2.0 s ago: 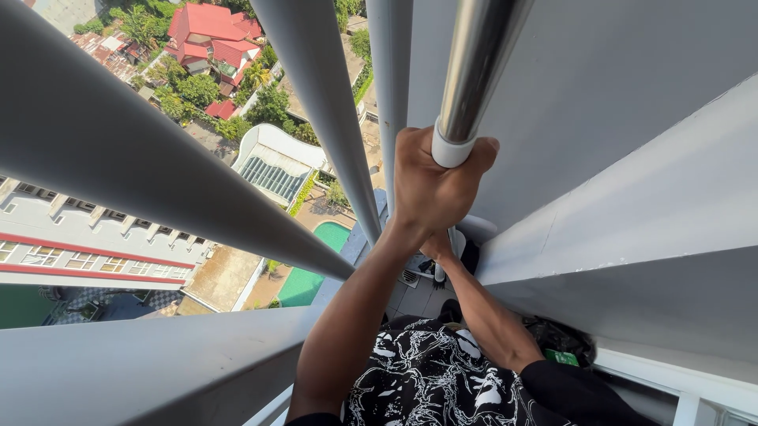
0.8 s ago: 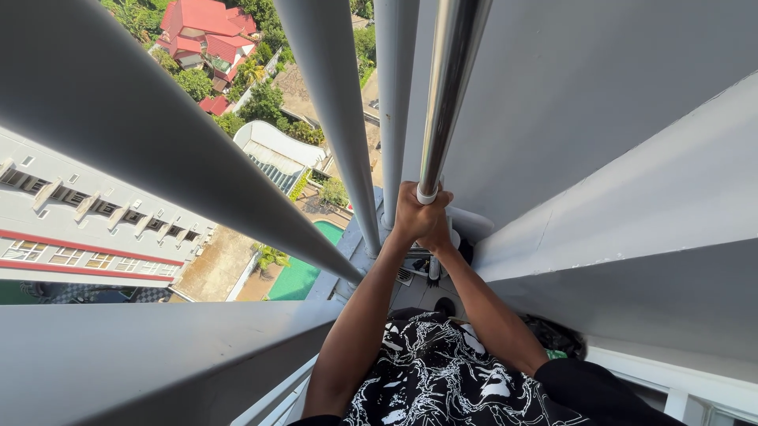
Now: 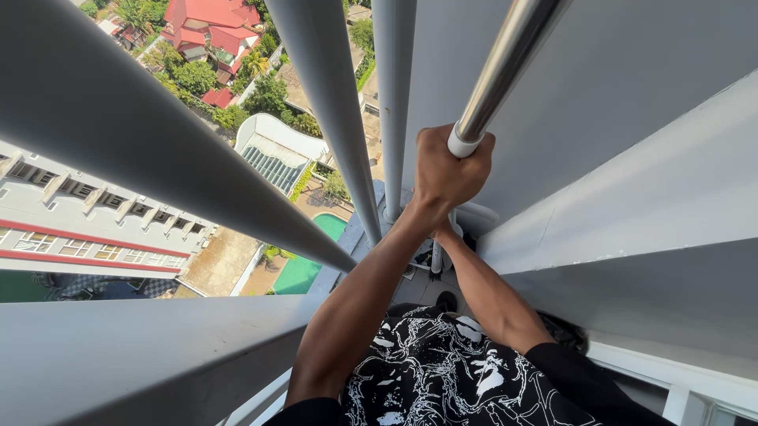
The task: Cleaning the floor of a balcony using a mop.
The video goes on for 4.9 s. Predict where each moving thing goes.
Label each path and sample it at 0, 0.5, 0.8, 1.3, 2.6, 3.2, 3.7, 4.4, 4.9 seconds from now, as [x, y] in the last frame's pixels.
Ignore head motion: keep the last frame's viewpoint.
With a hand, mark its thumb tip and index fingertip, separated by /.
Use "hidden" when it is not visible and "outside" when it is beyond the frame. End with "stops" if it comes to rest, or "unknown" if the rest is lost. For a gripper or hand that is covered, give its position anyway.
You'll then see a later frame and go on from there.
flat mop with steel pole and white grip: [462, 144] [462, 138] [460, 137] [460, 154] [434, 165] [442, 163] [443, 130] [444, 154] [449, 146]
left hand: [480, 138]/[468, 165] [486, 140]/[478, 172] [481, 138]/[471, 171] [478, 150]/[472, 172] [449, 161]/[443, 174] [458, 157]/[450, 172] [470, 116]/[460, 147] [492, 169]/[478, 209] [479, 141]/[473, 174]
right hand: [408, 210]/[414, 187] [410, 225]/[412, 201] [405, 230]/[417, 201] [410, 227]/[413, 210] [403, 183]/[416, 160] [409, 182]/[407, 175] [405, 225]/[409, 203] [418, 249]/[425, 238] [413, 229]/[417, 219]

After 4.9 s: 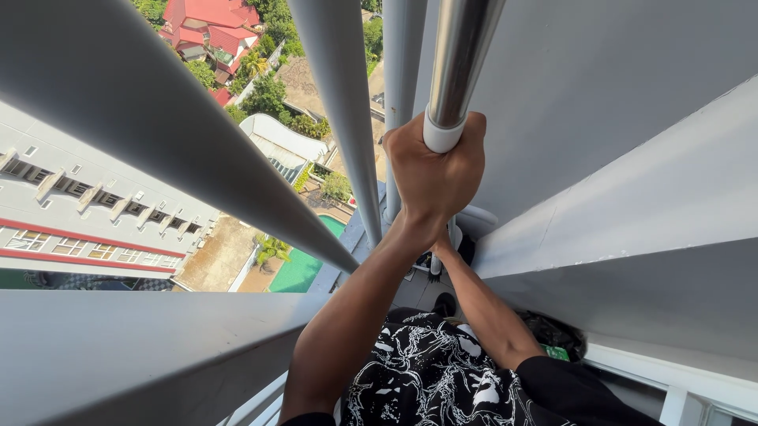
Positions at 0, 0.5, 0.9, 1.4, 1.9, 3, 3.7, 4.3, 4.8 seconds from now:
flat mop with steel pole and white grip: [442, 135] [441, 104] [436, 100] [432, 114] [430, 129] [442, 124] [445, 136] [442, 222] [427, 269]
left hand: [472, 119]/[466, 151] [461, 65]/[456, 91] [455, 76]/[455, 89] [451, 93]/[440, 112] [446, 112]/[437, 127] [448, 131]/[447, 129] [455, 134]/[444, 98] [450, 215]/[441, 193] [435, 251]/[425, 240]
right hand: [404, 221]/[407, 212] [394, 170]/[397, 163] [396, 140]/[401, 135] [397, 143]/[406, 140] [406, 147]/[411, 141] [450, 33]/[437, 51] [421, 118]/[435, 129] [431, 260]/[412, 233] [403, 320]/[393, 293]

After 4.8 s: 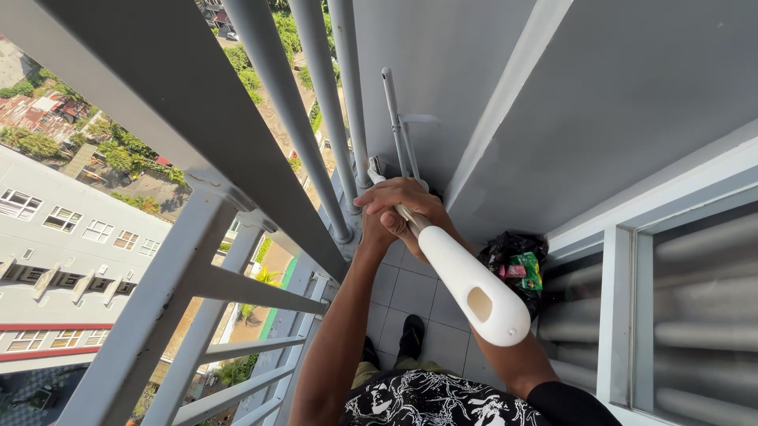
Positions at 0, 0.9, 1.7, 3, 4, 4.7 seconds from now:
flat mop with steel pole and white grip: [403, 212] [409, 325] outside [455, 352] [474, 386] [474, 409]
left hand: [412, 211]/[401, 205] [417, 285]/[418, 279] [472, 379]/[465, 363] [479, 390]/[467, 392] outside outside
right hand: [382, 221]/[371, 212] outside outside [422, 346]/[428, 339] [448, 377]/[453, 357] [458, 406]/[460, 402]

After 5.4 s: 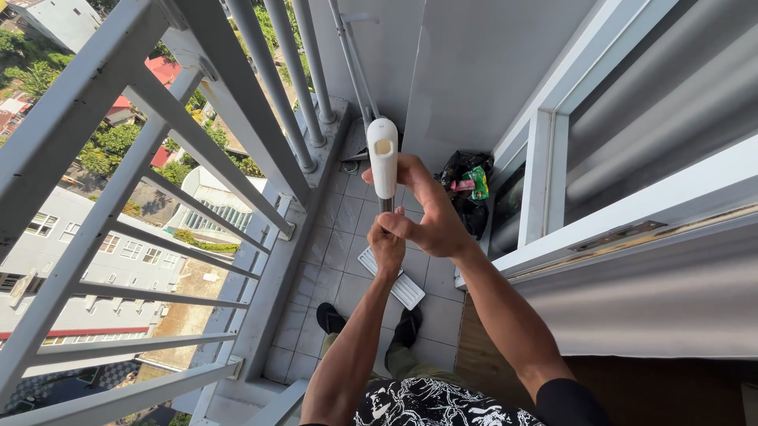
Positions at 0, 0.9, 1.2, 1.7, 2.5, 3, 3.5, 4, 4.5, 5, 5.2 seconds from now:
flat mop with steel pole and white grip: [387, 215] [383, 266] [396, 276] [388, 256] [395, 250] [389, 243] [387, 240] [381, 230] [386, 227] [410, 246] [409, 246]
left hand: [402, 209]/[398, 225] [417, 252]/[420, 260] [421, 265]/[417, 275] [406, 255]/[394, 266] [420, 259]/[408, 255] [416, 254]/[406, 246] [404, 240]/[401, 238] [391, 233]/[381, 230] [407, 232]/[396, 235] [427, 254]/[421, 259] [425, 249]/[419, 252]
right hand: [383, 225]/[375, 161] [394, 297]/[394, 305] [424, 331]/[411, 327] [395, 340]/[402, 332] [415, 307]/[411, 316] [405, 303]/[408, 303] [390, 308]/[398, 299] [375, 305]/[385, 301] [381, 285]/[388, 291] [405, 305]/[403, 310] [405, 301]/[411, 307]

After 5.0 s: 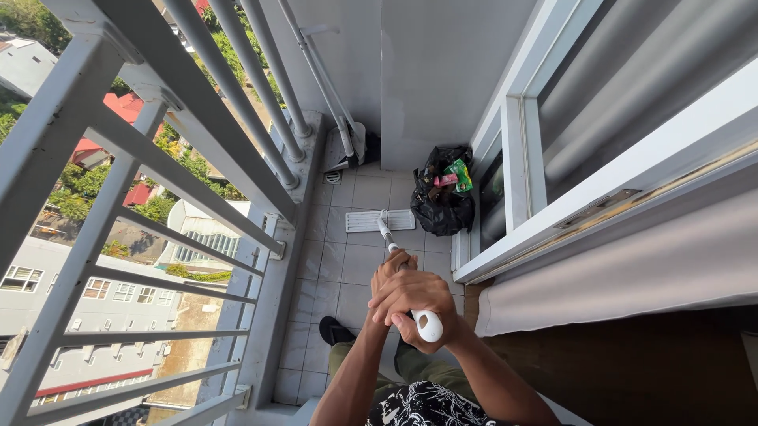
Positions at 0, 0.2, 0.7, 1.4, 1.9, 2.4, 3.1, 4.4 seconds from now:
flat mop with steel pole and white grip: [396, 254] [395, 254] [395, 249] [384, 236] [402, 238] [402, 255] [396, 259] [400, 249]
left hand: [416, 259]/[411, 266] [413, 255]/[408, 259] [407, 244]/[401, 256] [398, 251]/[390, 237] [421, 244]/[415, 236] [448, 263]/[444, 230] [431, 275]/[433, 271] [406, 260]/[399, 256]
right hand: [396, 316]/[395, 322] [395, 313]/[403, 317] [393, 301]/[402, 309] [374, 302]/[385, 308] [410, 242]/[414, 249] [410, 271]/[378, 275] [396, 324]/[388, 333] [406, 280]/[384, 295]

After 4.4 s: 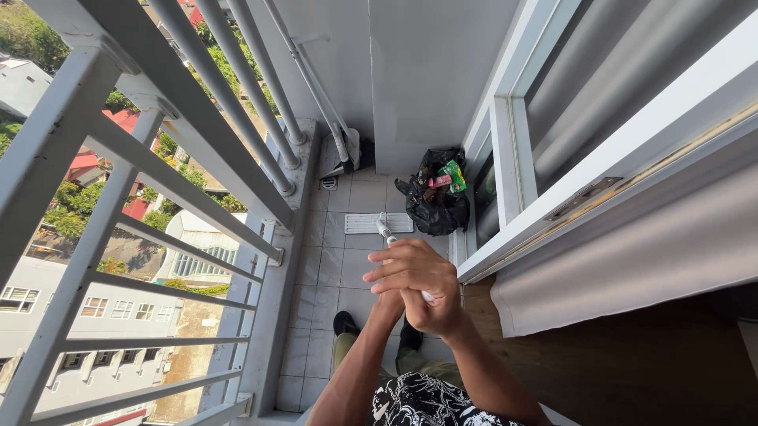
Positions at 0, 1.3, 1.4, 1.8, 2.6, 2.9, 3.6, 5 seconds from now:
flat mop with steel pole and white grip: [394, 248] [429, 241] [445, 250] [458, 256] [426, 260] [428, 244] [421, 231] [412, 241]
left hand: [401, 261]/[394, 256] [449, 260]/[444, 260] [463, 265]/[457, 265] [473, 268]/[469, 271] [437, 272]/[437, 274] [435, 252]/[433, 256] [430, 237]/[429, 239] [418, 247]/[417, 250]
right hand: [401, 276]/[380, 291] [455, 272]/[448, 288] [476, 278]/[469, 295] [498, 301]/[492, 314] [446, 318]/[440, 327] [441, 298]/[437, 305] [444, 271]/[430, 274] [427, 282]/[423, 289]

